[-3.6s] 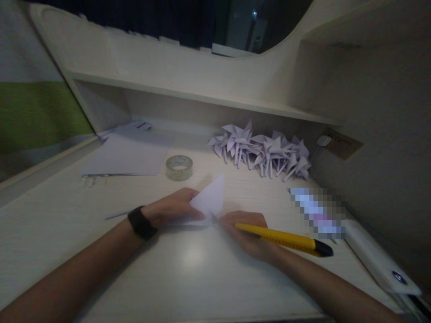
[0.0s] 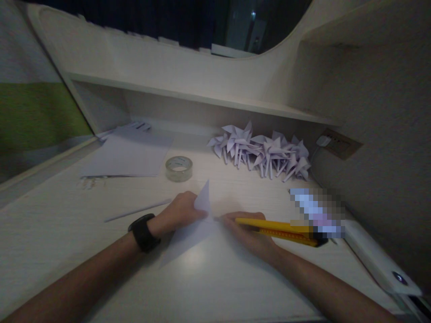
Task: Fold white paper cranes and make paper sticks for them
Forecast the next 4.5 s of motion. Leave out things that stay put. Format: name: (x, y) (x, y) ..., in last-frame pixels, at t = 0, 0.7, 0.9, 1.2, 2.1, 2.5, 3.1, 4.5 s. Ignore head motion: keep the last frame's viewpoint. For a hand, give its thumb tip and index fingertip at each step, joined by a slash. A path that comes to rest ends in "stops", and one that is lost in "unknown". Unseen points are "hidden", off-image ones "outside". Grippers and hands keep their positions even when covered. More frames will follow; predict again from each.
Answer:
yellow utility knife: hidden (278, 233) (279, 237) (278, 239) (279, 242) (278, 243) (278, 246) (286, 233)

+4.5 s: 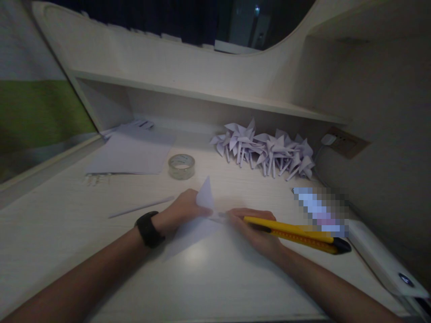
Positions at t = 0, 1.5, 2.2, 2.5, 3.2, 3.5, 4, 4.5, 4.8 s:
white paper square: (200, 220) (194, 226) (196, 229) (196, 230) (194, 233) stops
yellow utility knife: (290, 231) (284, 222) (291, 232) (291, 235) (291, 245) stops
left hand: (210, 212)/(203, 213) (211, 221)/(216, 225) (213, 226)/(217, 228) (213, 225)/(211, 228) (211, 227)/(211, 228) stops
right hand: (234, 217)/(229, 220) (235, 223)/(230, 226) (235, 227)/(231, 231) unknown

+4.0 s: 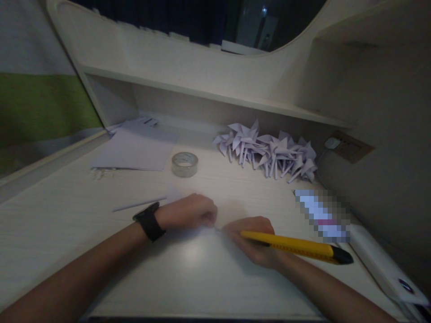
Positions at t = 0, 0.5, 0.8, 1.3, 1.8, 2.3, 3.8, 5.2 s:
white paper square: (195, 231) (195, 231) (195, 231) (195, 230) (195, 230) (198, 234) (194, 212) hidden
yellow utility knife: (290, 244) (290, 245) (289, 244) (290, 245) (290, 245) (291, 250) (295, 213) (296, 201)
left hand: (212, 225)/(212, 226) (211, 224)/(212, 225) (212, 224)/(211, 225) (211, 223)/(212, 225) (210, 223)/(211, 226) (213, 223)/(213, 227) (217, 201)/(218, 202) unknown
right hand: (232, 233)/(226, 238) (232, 233)/(228, 240) (232, 234)/(226, 239) (231, 233)/(226, 238) (231, 234)/(227, 239) (231, 237)/(224, 238) (244, 207)/(243, 206) (257, 194)/(257, 194)

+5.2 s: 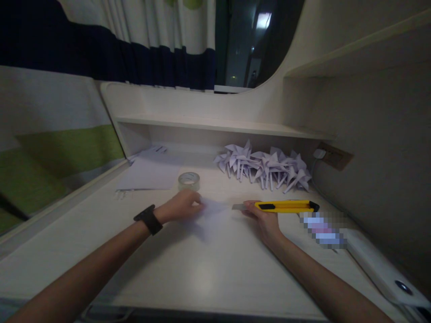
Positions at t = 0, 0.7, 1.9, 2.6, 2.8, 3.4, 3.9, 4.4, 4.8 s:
white paper square: hidden (219, 223) (220, 219) (219, 213) stops
yellow utility knife: (281, 206) (270, 216) (285, 247) (286, 258) stops
right hand: (247, 203)/(249, 203) (233, 220)/(230, 219) (237, 225)/(231, 220) stops

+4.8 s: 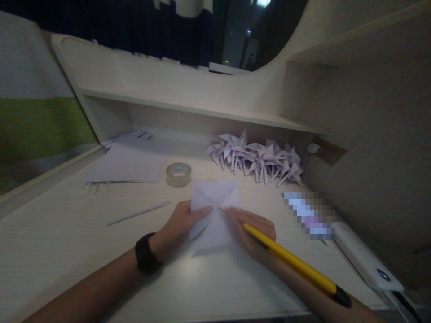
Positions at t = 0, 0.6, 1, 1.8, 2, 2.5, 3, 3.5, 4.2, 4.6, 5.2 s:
white paper square: (215, 213) (214, 207) (207, 195) (205, 195) (203, 196) (204, 206) (200, 206) stops
yellow utility knife: (290, 258) (285, 283) (262, 231) (264, 251) (293, 231) (300, 221) (268, 224) (256, 229) (250, 269) (270, 229) (271, 224)
left hand: (214, 208)/(215, 206) (214, 208)/(216, 206) (206, 199)/(209, 198) (205, 196)/(208, 192) (201, 195)/(205, 191) (198, 200)/(200, 189) (227, 232)/(227, 240) (220, 238)/(217, 242) (213, 214)/(216, 214) (175, 179)/(180, 172) (109, 188)/(104, 191)
right hand: (234, 224)/(229, 217) (230, 215)/(222, 210) (225, 190)/(222, 187) (226, 196)/(221, 189) (237, 192)/(236, 191) (254, 206)/(253, 217) (231, 221)/(235, 231) (267, 203)/(255, 201) (258, 257)/(253, 244) (267, 217)/(269, 214) (264, 213)/(267, 209)

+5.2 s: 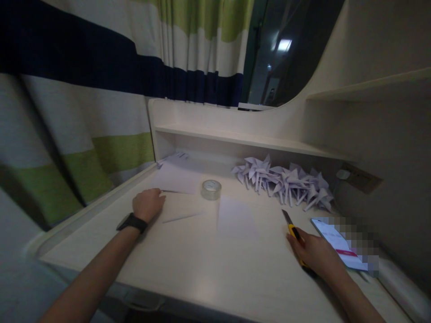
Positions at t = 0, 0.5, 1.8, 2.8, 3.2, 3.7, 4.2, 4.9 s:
white paper square: (236, 218) (236, 218) (237, 205) (235, 213) (241, 214) (242, 221) stops
yellow utility knife: (296, 241) (297, 239) (304, 231) stops
left hand: (164, 195)/(158, 197) (164, 195)/(166, 196) (252, 229)/(249, 224) (250, 237)/(249, 233) (247, 220)/(243, 224) (248, 217)/(243, 221) (248, 218)/(245, 223) (245, 219)/(246, 220)
right hand: (290, 235)/(293, 233) (289, 235)/(294, 235) (258, 207)/(255, 209) (251, 217)/(255, 218) (255, 210)/(254, 211) (252, 221)/(247, 219) (253, 222)/(248, 222) (246, 223)/(244, 213)

